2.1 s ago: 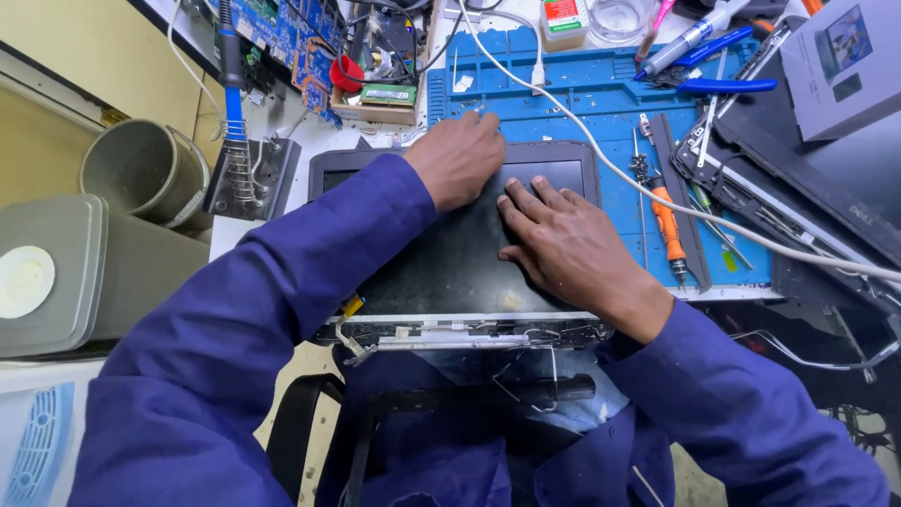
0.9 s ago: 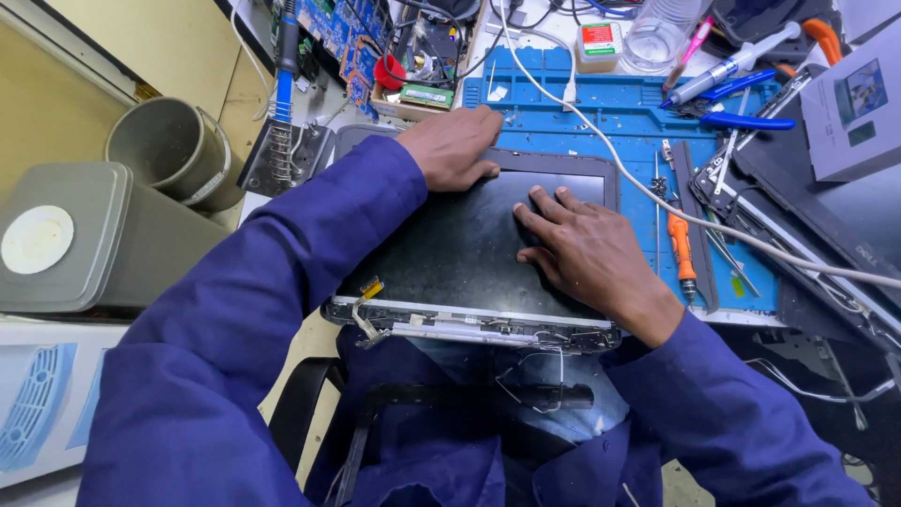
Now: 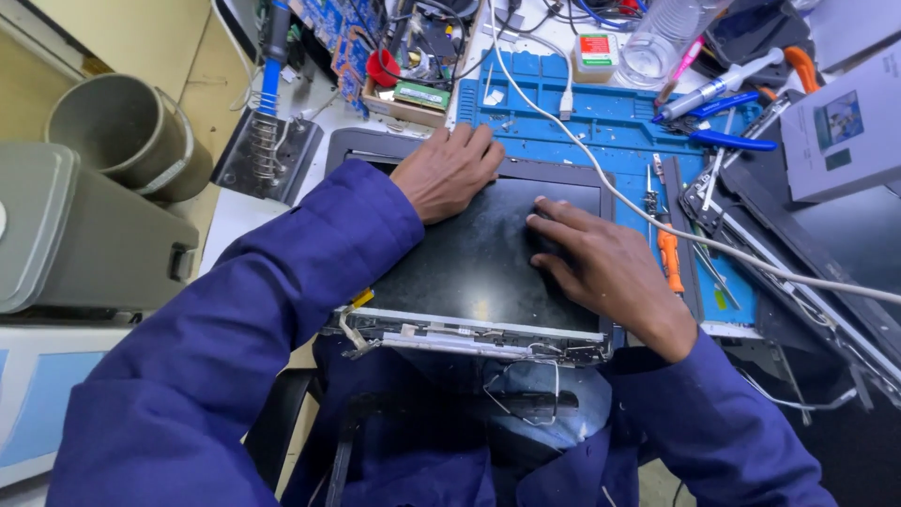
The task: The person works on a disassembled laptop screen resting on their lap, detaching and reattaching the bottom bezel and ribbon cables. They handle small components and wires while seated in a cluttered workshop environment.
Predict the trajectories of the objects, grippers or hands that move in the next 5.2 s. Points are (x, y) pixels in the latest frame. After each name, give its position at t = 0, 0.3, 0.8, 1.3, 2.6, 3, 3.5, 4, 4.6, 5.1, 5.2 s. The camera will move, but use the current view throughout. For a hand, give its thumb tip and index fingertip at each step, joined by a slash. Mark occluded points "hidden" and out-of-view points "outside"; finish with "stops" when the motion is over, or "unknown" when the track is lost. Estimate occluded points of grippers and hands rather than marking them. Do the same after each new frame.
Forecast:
U-shaped dark bezel piece: (507, 168) (517, 175) (477, 171) (478, 174) (469, 160) (471, 164) (475, 167) (481, 168) (487, 170) (441, 168) (411, 166)
laptop screen assembly: (472, 251) (476, 258) (465, 245) (464, 246) (460, 235) (478, 294) (478, 288) (491, 294) (491, 293) (491, 278) (487, 276)
left hand: (499, 172)/(488, 146) (488, 167)/(491, 168) (513, 352)/(539, 323) (515, 357)/(528, 336) (555, 347)/(562, 317) (602, 271)/(608, 261) (617, 278)/(618, 271) (623, 284)/(614, 276) (625, 293)/(634, 277) (607, 238)/(614, 238) (603, 225)/(616, 229)
right hand: (537, 259)/(526, 221) (608, 319)/(594, 302) (603, 331)/(590, 303) (620, 344)/(610, 342) (618, 319)/(608, 298) (619, 321)/(607, 302) (629, 346)/(596, 317) (603, 348)/(589, 323) (610, 350)/(591, 325) (605, 361)/(581, 324) (606, 361)/(577, 324)

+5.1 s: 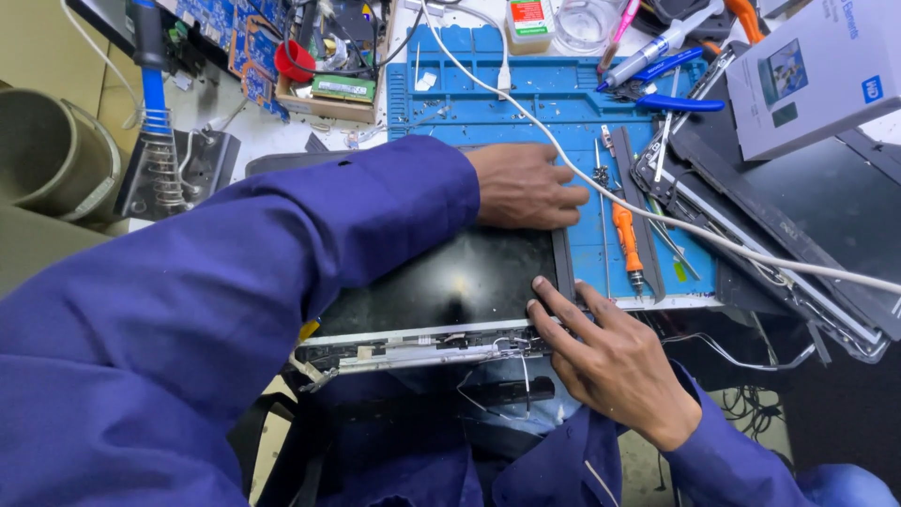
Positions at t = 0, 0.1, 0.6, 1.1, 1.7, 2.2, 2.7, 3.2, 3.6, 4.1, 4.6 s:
U-shaped dark bezel piece: (366, 154) (331, 155) (338, 157) (407, 150) (390, 155) (353, 151) (474, 156) (469, 155) (471, 153) (373, 144) (376, 136)
metal tweezers: (676, 252) (676, 252) (676, 252) (676, 252) (676, 252) (676, 252) (676, 252) (676, 252) (676, 252) (670, 236) (776, 313)
laptop screen assembly: (436, 268) (433, 265) (428, 259) (423, 258) (414, 259) (407, 249) (404, 249) (410, 251) (410, 249) (421, 243) (428, 228)
left hand: (555, 210)/(561, 209) (549, 197)/(563, 200) (551, 198)/(572, 192) (497, 149)/(503, 152) (481, 144)/(502, 143) (457, 150)/(449, 149) (435, 164)/(434, 159) (449, 154)/(446, 153) (451, 153)/(447, 144) (456, 143)/(455, 144) (449, 144)/(492, 105)
right hand: (560, 342)/(531, 307) (561, 341)/(528, 307) (565, 344)/(527, 307) (559, 343)/(524, 304) (558, 342)/(524, 304) (555, 339)/(522, 300) (551, 344)/(521, 308) (559, 345)/(524, 306) (564, 342)/(520, 307) (677, 256)/(689, 258) (817, 244)/(779, 281)

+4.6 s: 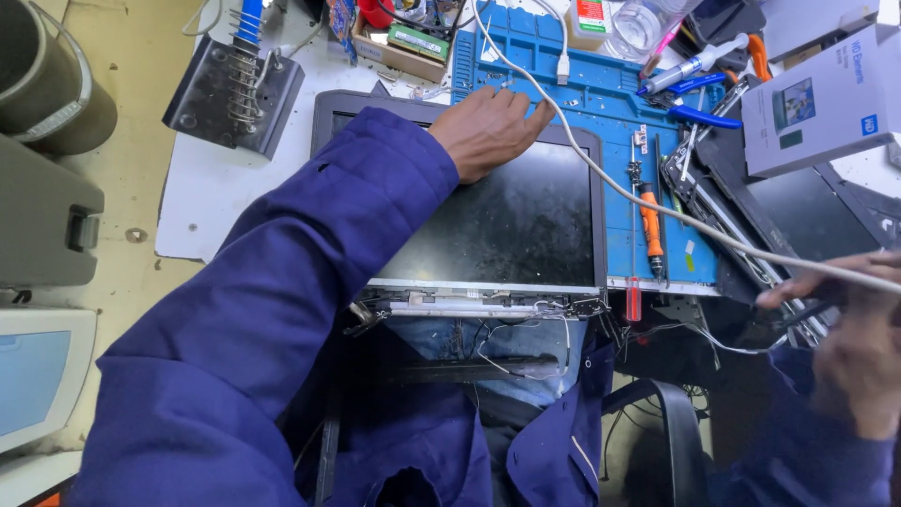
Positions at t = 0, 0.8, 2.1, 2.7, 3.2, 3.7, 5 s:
U-shaped dark bezel piece: (429, 113) (435, 114) (423, 120) (428, 118) (425, 118) (427, 121) (469, 124)
metal tweezers: (802, 314) (531, 162) hidden (612, 207) (628, 202) (628, 200) (611, 204)
left hand: (499, 133)/(551, 102) (512, 124)/(556, 104) (518, 126)/(532, 117) (518, 123)/(511, 116) (528, 131)/(514, 114) (535, 135)/(513, 118) (429, 115)/(424, 111)
right hand: (843, 259)/(804, 288) (557, 203)/(538, 153) (592, 191)/(586, 171) (607, 223)/(612, 198) (616, 208)/(619, 175) (612, 207)/(621, 177) (603, 214)/(609, 184)

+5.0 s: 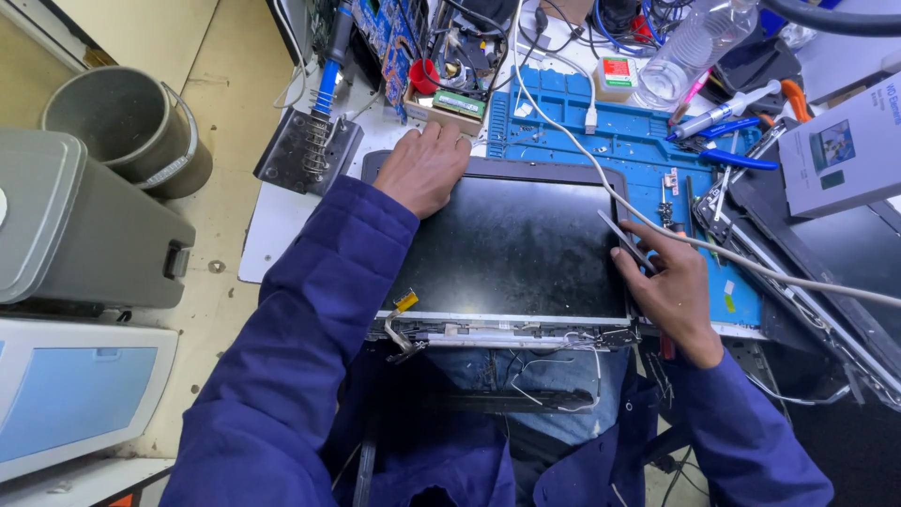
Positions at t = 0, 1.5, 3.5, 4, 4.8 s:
U-shaped dark bezel piece: (496, 168) outside (675, 152) stops
L-shaped Dell bezel piece: (481, 400) hidden (494, 401) (499, 404) (571, 498)
metal tweezers: (626, 241) outside (779, 456) (622, 233) (619, 279)
laptop screen assembly: (496, 246) (468, 263) stops
left hand: (456, 161)/(451, 158) outside/(549, 493) (463, 414)/(469, 410) (449, 420)/(489, 397) (510, 472)/(548, 461)
right hand: (619, 250)/(623, 221) outside (730, 444)/(734, 426) (656, 284)/(632, 244) outside

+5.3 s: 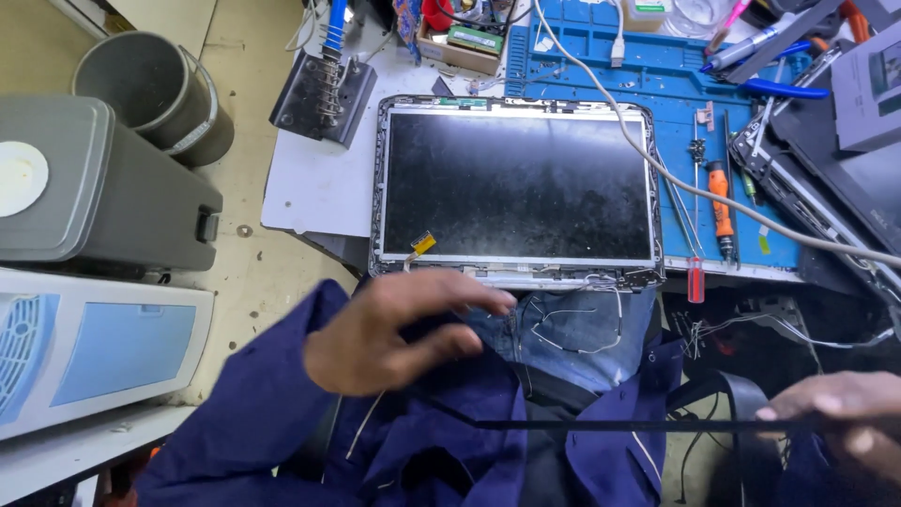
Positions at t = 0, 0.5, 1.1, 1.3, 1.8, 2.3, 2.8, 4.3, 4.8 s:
L-shaped Dell bezel piece: (633, 424) (556, 308) (554, 265) (562, 254) (561, 254) (547, 267) (519, 279) (502, 281) (498, 280)
ribbon cable with yellow connector: (424, 245) (424, 245) (440, 267) (444, 273) (466, 310) (476, 325) (478, 320) (439, 258) (439, 258)
left hand: (475, 350)/(507, 305) (409, 300)/(399, 242) (355, 277)/(373, 241) (459, 334)/(426, 266) (445, 303)/(452, 307) (429, 298)/(438, 303) (403, 310)/(428, 304) (386, 279)/(379, 239) (387, 267)/(374, 232)
right hand: (815, 416)/(777, 404) (715, 292)/(737, 258) (639, 286)/(630, 246) (635, 277)/(633, 240) (640, 283)/(638, 242) (628, 290)/(619, 249) (605, 299)/(591, 258) (587, 303)/(578, 272) (577, 318)/(566, 286)

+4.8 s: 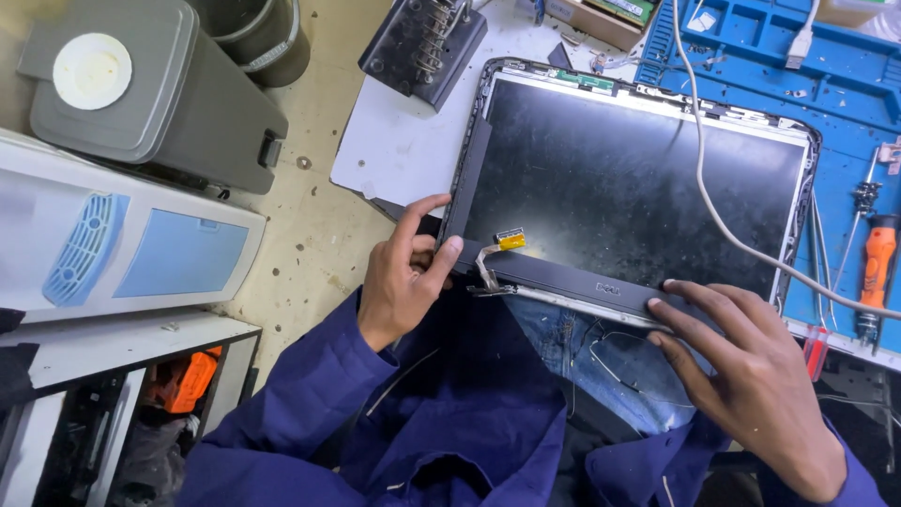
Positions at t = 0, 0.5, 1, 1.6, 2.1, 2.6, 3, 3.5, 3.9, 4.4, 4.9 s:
L-shaped Dell bezel piece: (577, 282) (572, 282) (570, 284) (571, 281) (575, 281) (579, 282) (582, 284) (582, 280) (599, 278) (598, 272) (603, 278)
laptop screen assembly: (631, 190) (633, 195) (634, 195) (635, 193) (636, 194) (642, 194) (642, 194) (635, 191) (653, 191) (653, 188) (660, 193)
left hand: (458, 242)/(450, 199) (460, 223)/(451, 182) (454, 225)/(450, 186) (459, 249)/(441, 174) (460, 251)/(441, 174) (439, 259)/(473, 245) (465, 250)/(475, 250) (475, 252)/(475, 258) (487, 266)/(483, 259) (640, 312)/(642, 301) (652, 310)/(653, 307)
right hand: (657, 343)/(653, 304) (653, 348)/(648, 307) (653, 344)/(649, 305) (666, 328)/(651, 301) (677, 327)/(656, 299) (679, 328)/(657, 302) (661, 322)/(652, 295) (652, 322)/(646, 301) (675, 331)/(662, 309) (879, 367)/(854, 335) (780, 342)/(777, 314)

